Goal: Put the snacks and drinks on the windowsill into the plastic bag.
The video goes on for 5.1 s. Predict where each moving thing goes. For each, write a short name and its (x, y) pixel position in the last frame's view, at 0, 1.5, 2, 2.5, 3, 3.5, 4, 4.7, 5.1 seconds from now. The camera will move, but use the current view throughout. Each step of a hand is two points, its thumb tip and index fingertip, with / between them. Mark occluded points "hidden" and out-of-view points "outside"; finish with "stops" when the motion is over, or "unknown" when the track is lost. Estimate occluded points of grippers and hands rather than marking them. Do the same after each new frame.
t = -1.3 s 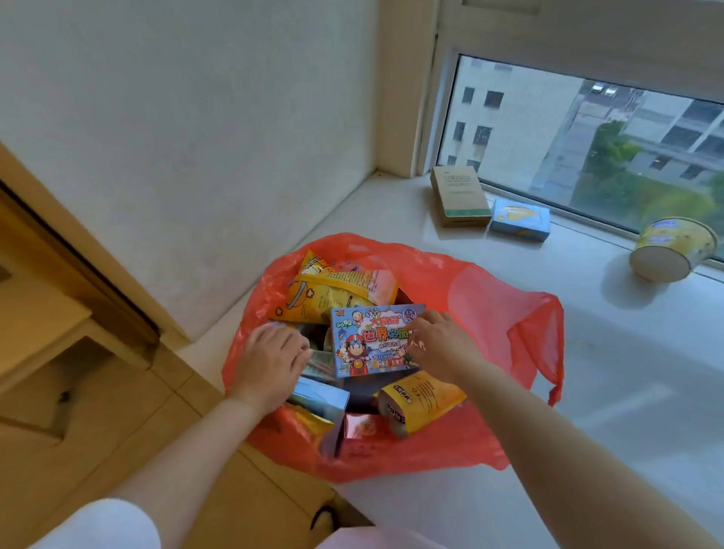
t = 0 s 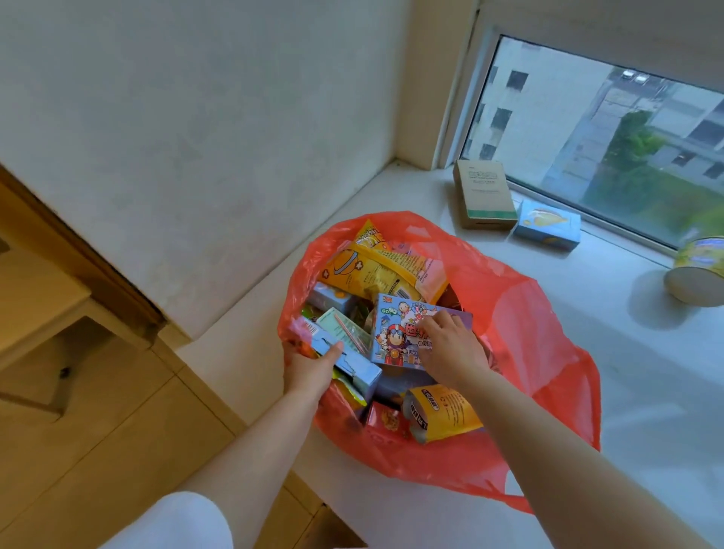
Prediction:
brown cardboard box with green stripe: (484, 194) (484, 194) (484, 194) (485, 192) (481, 193) (469, 207) (471, 224) (500, 199) (502, 150)
light blue biscuit box: (549, 224) (549, 224) (549, 224) (549, 220) (540, 229) (547, 244) (509, 261) (527, 250) (566, 204)
purple-blue cartoon snack box: (416, 334) (436, 354) stops
left hand: (339, 344)/(306, 337) (453, 201)/(453, 177) (493, 203)/(490, 194) (504, 208)/(501, 192) (522, 206)/(496, 180) (488, 229)/(500, 200) (473, 221)/(442, 210) (502, 190)/(480, 188) (498, 163)/(470, 158)
right hand: (419, 344)/(418, 319) (498, 232)/(505, 219) (529, 223)/(535, 217) (528, 220)/(536, 220) (532, 225)/(552, 208) (527, 234)/(561, 224) (521, 246)/(535, 270) (523, 238)/(535, 246) (559, 198)/(587, 202)

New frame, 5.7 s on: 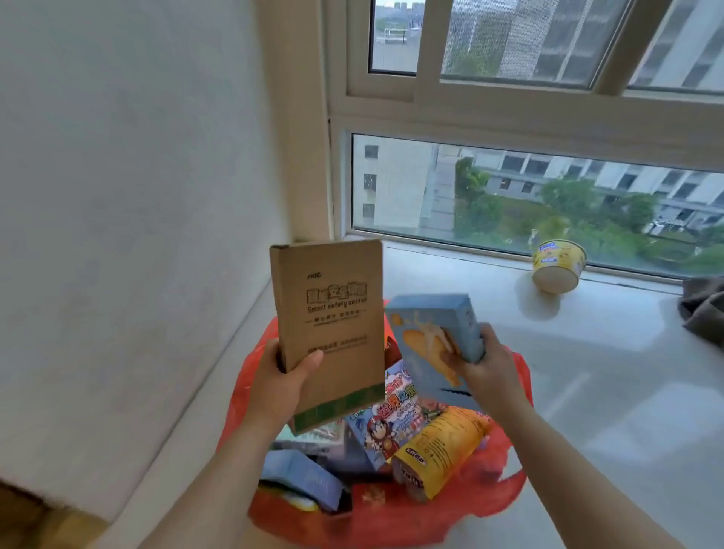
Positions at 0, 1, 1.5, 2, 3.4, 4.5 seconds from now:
red plastic bag: (373, 441) (373, 441) (373, 441) (373, 441) (373, 441) (444, 381)
brown cardboard box with green stripe: (330, 331) (391, 416) (426, 408) (397, 409) (480, 411) (480, 411)
light blue biscuit box: (436, 349) (466, 353) (464, 357) (431, 374) (372, 493) (372, 493)
left hand: (321, 353)/(307, 345) (390, 379)/(374, 374) (419, 372)/(411, 341) (377, 399)/(349, 358) (424, 341)/(422, 317) (510, 287)/(509, 294)
right hand: (440, 349)/(458, 344) (475, 374)/(480, 348) (464, 372)/(477, 356) (453, 372)/(456, 364) (486, 364)/(505, 332) (594, 324)/(591, 327)

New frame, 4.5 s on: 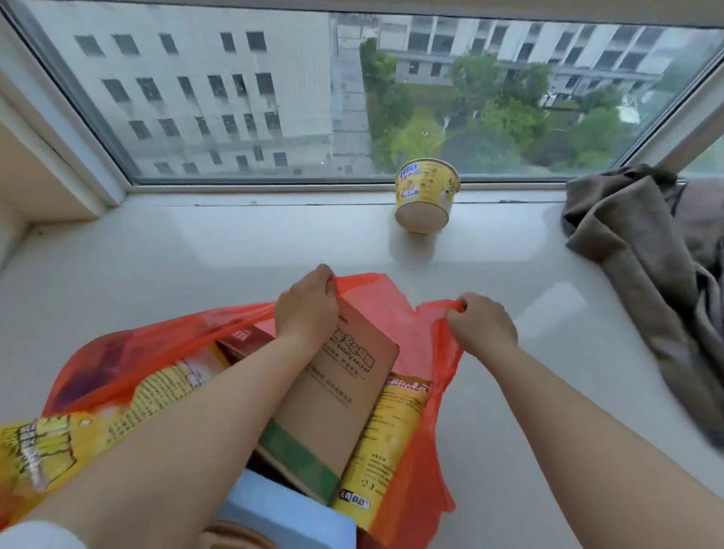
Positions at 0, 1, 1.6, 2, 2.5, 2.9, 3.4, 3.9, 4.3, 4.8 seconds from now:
red plastic bag: (271, 419) (300, 369) (297, 357) (292, 361) (285, 359) (270, 385) (254, 467) outside outside outside
yellow instant noodle cup: (425, 195) (422, 193) (418, 193) (414, 191) (416, 193) (413, 252) (436, 336) (267, 507) (230, 493) outside
left hand: (328, 275)/(331, 284) (345, 294)/(340, 297) (346, 292)/(343, 296) (345, 293)/(341, 297) (345, 296)/(341, 299) (338, 305)/(336, 310) (326, 361)/(322, 370) outside/(32, 509) outside outside
right hand: (452, 308)/(449, 310) (414, 196)/(431, 178) (397, 192)/(430, 150) (402, 210)/(416, 161) (401, 207)/(409, 157) (406, 269)/(427, 222) (423, 351)/(471, 264) outside/(339, 402) outside/(282, 434) outside/(218, 502)

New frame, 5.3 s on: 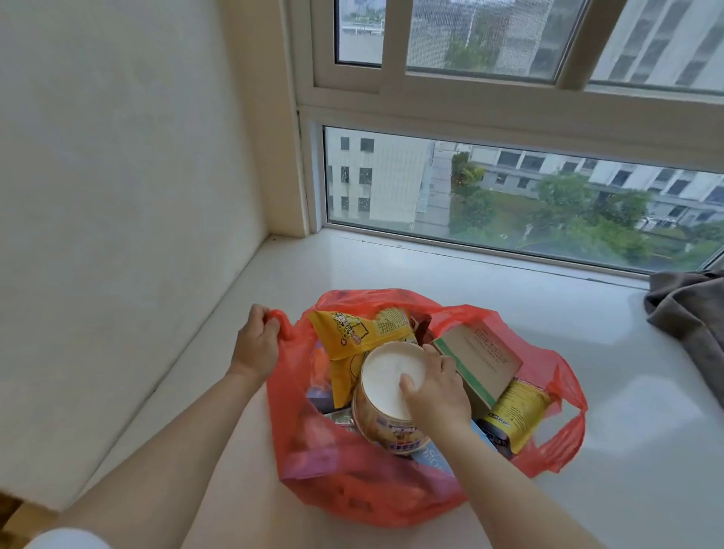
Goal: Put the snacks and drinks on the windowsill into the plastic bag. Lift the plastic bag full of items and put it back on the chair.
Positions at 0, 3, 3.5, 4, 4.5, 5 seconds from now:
red plastic bag: (419, 408) (389, 354) (389, 350) (382, 411) outside hidden
brown cardboard box with green stripe: (477, 362) (450, 284) (436, 289) (428, 328) outside hidden
yellow instant noodle cup: (395, 396) (391, 342) (396, 351) (392, 403) outside hidden
slim pale blue snack box: (334, 458) hidden (397, 394) (368, 462) outside hidden
right hand: (403, 369)/(426, 338) (545, 173)/(533, 179) (519, 179)/(493, 195) (499, 152)/(468, 178) (216, 251)/(172, 356) unknown

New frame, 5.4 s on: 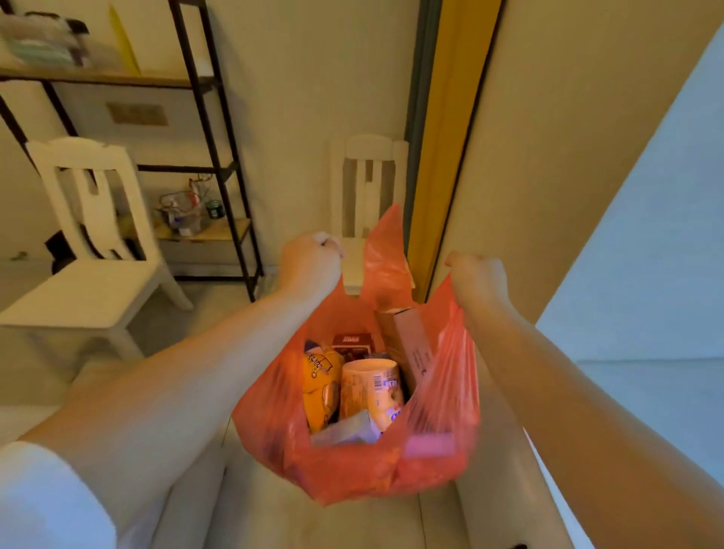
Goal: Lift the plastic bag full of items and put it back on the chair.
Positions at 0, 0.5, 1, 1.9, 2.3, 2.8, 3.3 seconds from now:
red plastic bag: (360, 396) (342, 343) (356, 269) (365, 183) (377, 176) (378, 175) (376, 191)
brown cardboard box with green stripe: (407, 345) (370, 315) (374, 251) (379, 171) (390, 165) (389, 166) (387, 183)
yellow instant noodle cup: (371, 391) (349, 343) (361, 268) (368, 180) (379, 174) (379, 174) (377, 193)
slim pale blue snack box: (346, 430) (333, 369) (350, 288) (360, 188) (372, 182) (370, 181) (368, 204)
left hand: (327, 237)/(345, 255) (296, 261)/(309, 269) (310, 220)/(318, 227) (342, 140)/(348, 148) (355, 139)/(359, 147) (359, 146)/(362, 153) (353, 164)/(355, 169)
right hand: (449, 266)/(458, 271) (390, 265)/(389, 271) (387, 219)/(386, 229) (390, 146)/(387, 152) (396, 143)/(395, 148) (400, 147)/(396, 153) (399, 172)/(395, 179)

